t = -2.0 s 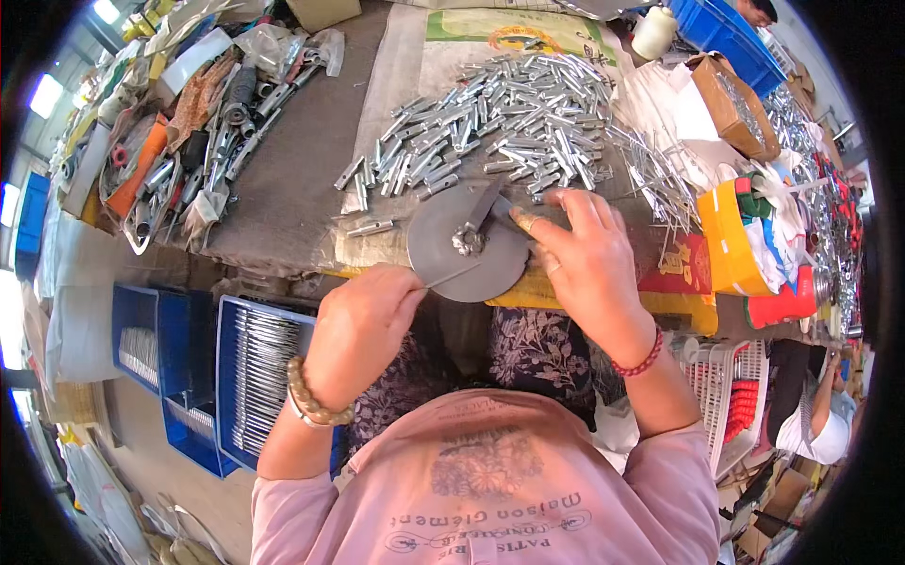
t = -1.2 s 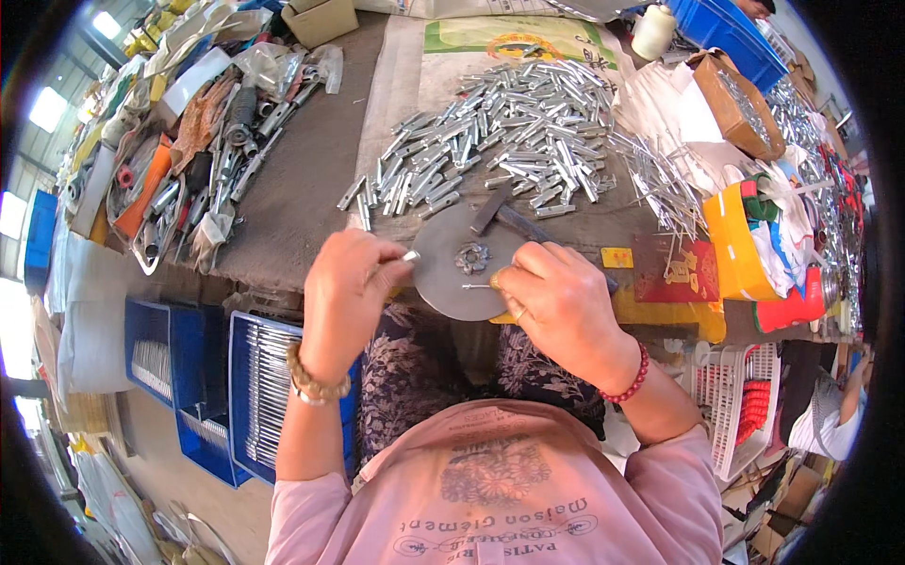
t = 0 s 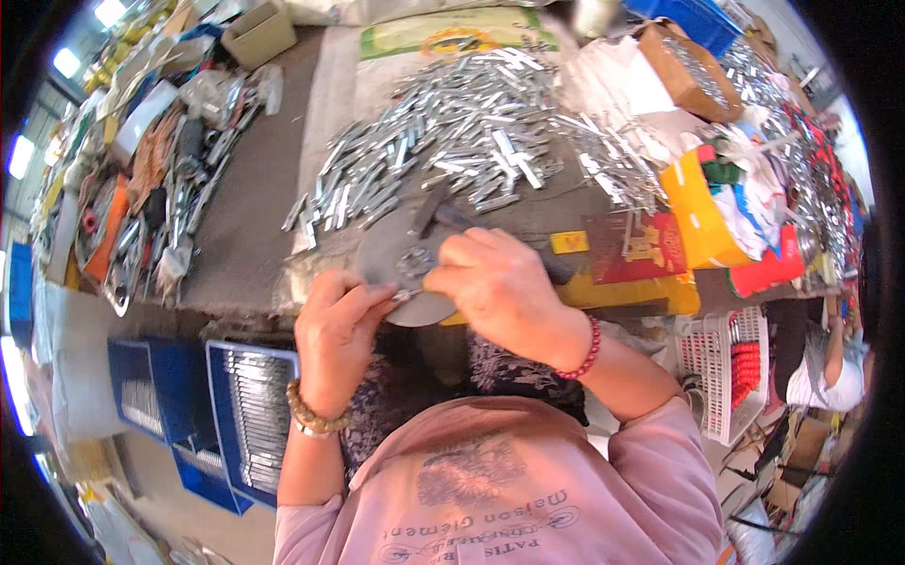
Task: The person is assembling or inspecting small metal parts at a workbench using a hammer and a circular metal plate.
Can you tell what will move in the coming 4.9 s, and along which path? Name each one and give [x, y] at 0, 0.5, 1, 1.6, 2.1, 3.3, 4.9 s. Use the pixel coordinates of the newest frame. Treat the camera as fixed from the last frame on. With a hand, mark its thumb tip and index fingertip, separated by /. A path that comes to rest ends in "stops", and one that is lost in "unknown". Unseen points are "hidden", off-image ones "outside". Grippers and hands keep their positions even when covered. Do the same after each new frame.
hammer with dark handle: [464, 223] [464, 223] [464, 223] [464, 223] [464, 223] [462, 267] [461, 240]
thin metal rod: [421, 291] [443, 284] [445, 283] hidden hidden [454, 287] [420, 349]
left hand: [388, 306]/[387, 289] [383, 308]/[381, 290] [391, 303]/[385, 288] [397, 302]/[389, 292] [397, 302]/[393, 290] [396, 303]/[393, 285] [394, 332]/[363, 286]
right hand: [450, 292]/[446, 294] [575, 180]/[576, 172] [565, 173]/[566, 162] [429, 286]/[426, 275] [428, 289]/[422, 278] [508, 306]/[455, 278] [429, 379]/[418, 369]

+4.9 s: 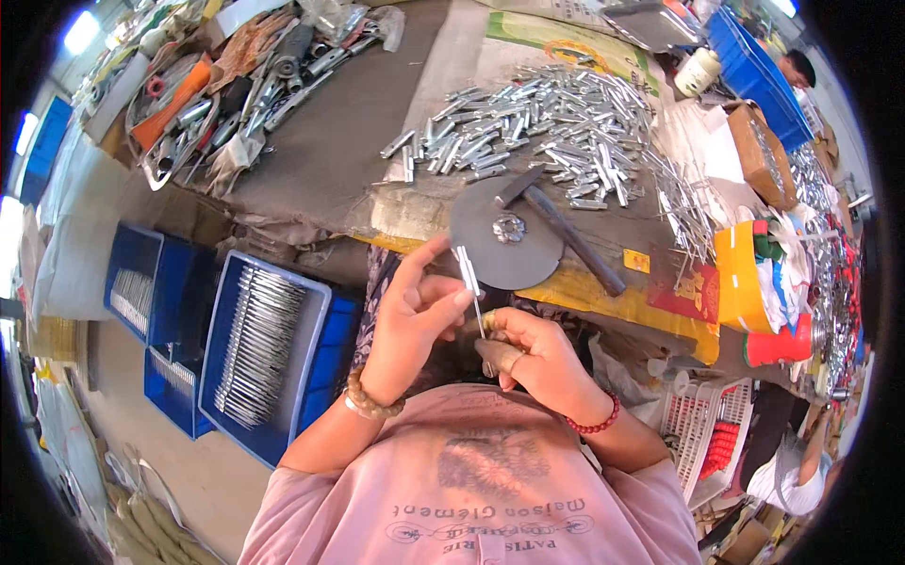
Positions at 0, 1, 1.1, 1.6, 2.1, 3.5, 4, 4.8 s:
silver metal sleeve: [465, 270] [257, 270] hidden hidden hidden hidden hidden hidden
silver metal sleeve: [397, 144] [397, 144] [397, 144] [397, 144] hidden [475, 248] [473, 254] [463, 256]
left hand: [461, 292]/[440, 239] [262, 266]/[251, 267] [260, 268]/[249, 268] [237, 235]/[240, 232] [375, 156]/[383, 125] [462, 259]/[468, 238] [457, 262]/[464, 242] [452, 266]/[457, 250]
right hand: [480, 349]/[469, 337] [534, 308]/[518, 292] [533, 308]/[517, 293] [519, 313]/[500, 299] [522, 328]/[509, 308] [545, 275]/[545, 270] [542, 275]/[537, 270] [640, 212]/[641, 206]

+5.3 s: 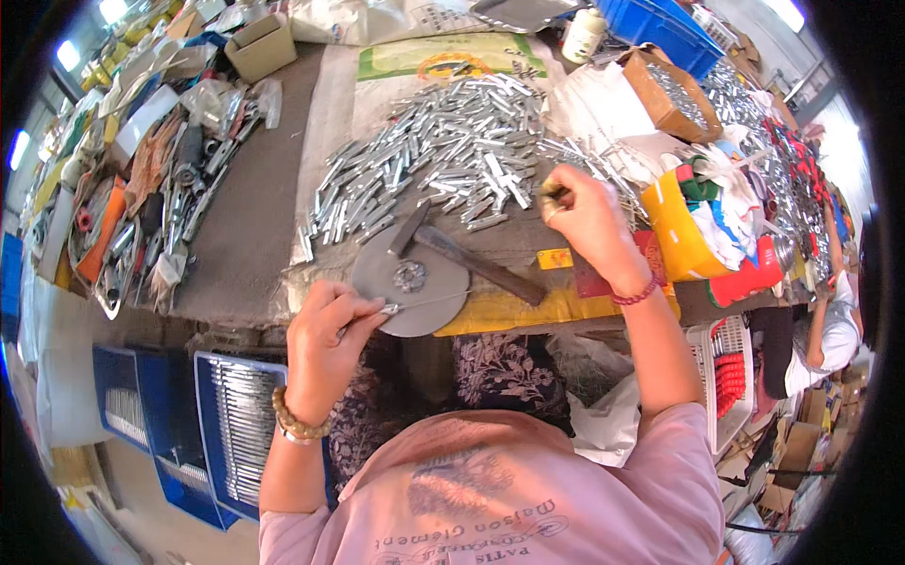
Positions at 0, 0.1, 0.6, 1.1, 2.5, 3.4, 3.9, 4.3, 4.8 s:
hammer with dark handle: [470, 260] [470, 260] [470, 260] [470, 260] [470, 260] [429, 296] stops
right hand: [545, 207]/[544, 197] [529, 223]/[527, 211] [396, 303]/[355, 246] [408, 298]/[370, 254] [420, 306]/[394, 268] [478, 324]/[427, 293] [482, 328]/[432, 300] [490, 329]/[437, 298] [482, 326]/[430, 294]

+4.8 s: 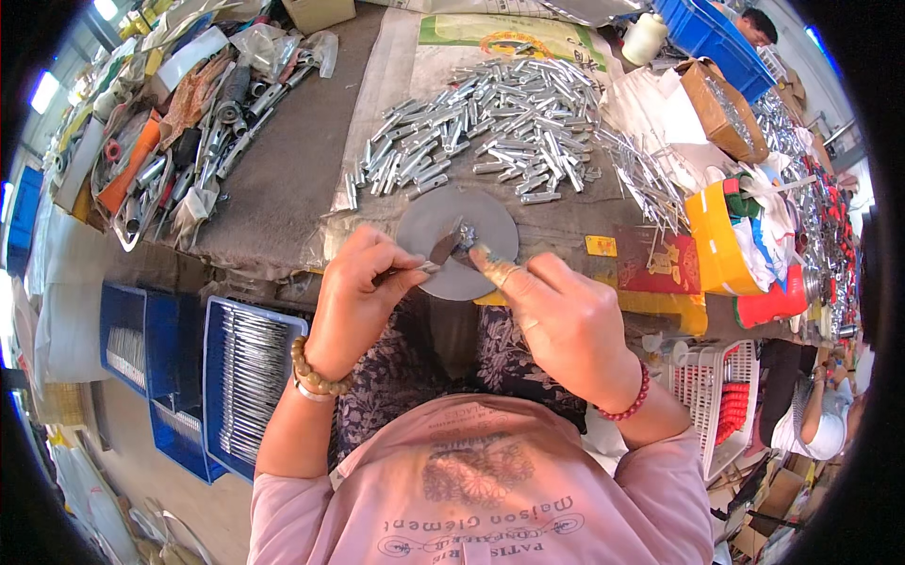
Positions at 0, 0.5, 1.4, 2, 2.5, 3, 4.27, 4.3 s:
hammer with dark handle: [478, 258] [496, 216] [504, 209] [510, 204] stops
thin metal rod: hidden [345, 36] [341, 43] [380, 96] [476, 244] [492, 245] stops
left hand: [416, 278]/[413, 269] [422, 279]/[426, 264] [433, 298]/[449, 268] [427, 286]/[433, 269] [418, 275]/[424, 257] [412, 277]/[419, 257] [415, 269]/[417, 260] [415, 268]/[417, 259]
right hand: [523, 300]/[479, 258] [522, 243]/[508, 212] [360, 60]/[365, 60] [479, 142]/[463, 129] [514, 279]/[510, 270] stops

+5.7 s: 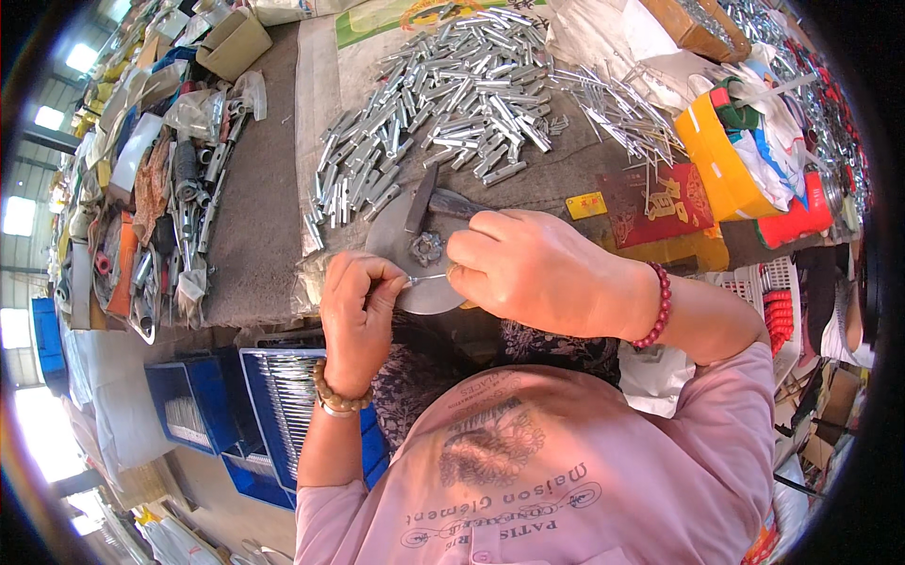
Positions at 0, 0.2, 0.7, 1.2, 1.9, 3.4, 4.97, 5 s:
hammer with dark handle: [458, 206] [458, 206] [458, 206] [458, 206] [458, 206] [457, 260] [464, 230] [464, 230]
thin metal rod: [430, 277] [430, 276] [430, 275] [423, 276] [429, 274] [442, 263] [446, 338] [438, 352]
left hand: [400, 280]/[391, 280] [399, 280]/[391, 280] [395, 281]/[389, 280] [393, 278]/[389, 277] [392, 288]/[389, 268] [406, 286]/[396, 274] [416, 325]/[378, 287] [406, 325]/[368, 288]
right hand: [483, 294]/[485, 283] [471, 304]/[475, 292] [486, 285]/[465, 269] [472, 287]/[475, 281] [480, 279]/[480, 275] [515, 281]/[455, 263] [468, 365]/[451, 339] [470, 358]/[451, 330]

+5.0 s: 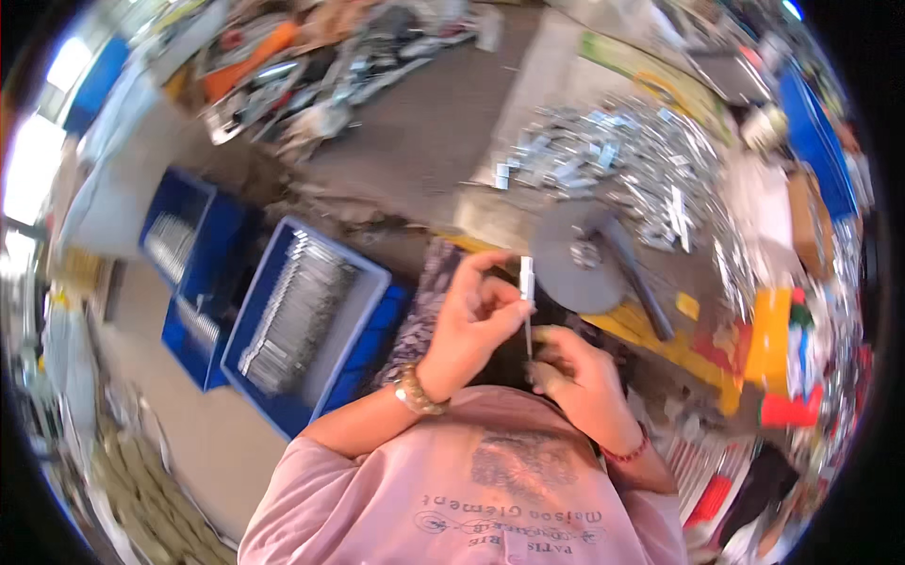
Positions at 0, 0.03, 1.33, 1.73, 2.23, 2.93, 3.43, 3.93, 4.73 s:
silver metal sleeve: [502, 175] [502, 175] [502, 175] [502, 175] [513, 210] [527, 256] [552, 275] [551, 272] hidden
left hand: [518, 309]/[499, 256] [510, 303]/[490, 251] [309, 191]/[302, 185] [464, 193]/[475, 144] [440, 167]/[431, 138] [497, 252]/[505, 234] [531, 281]/[537, 261] [531, 278]/[538, 259] [519, 281]/[529, 266]
right hand: [527, 369]/[526, 340] [535, 364]/[533, 332] [581, 318]/[573, 291] [587, 330]/[594, 306] [691, 310]/[694, 312] [555, 285]/[564, 283] [592, 298]/[596, 295] [592, 304]/[598, 302] [580, 296]/[583, 293]

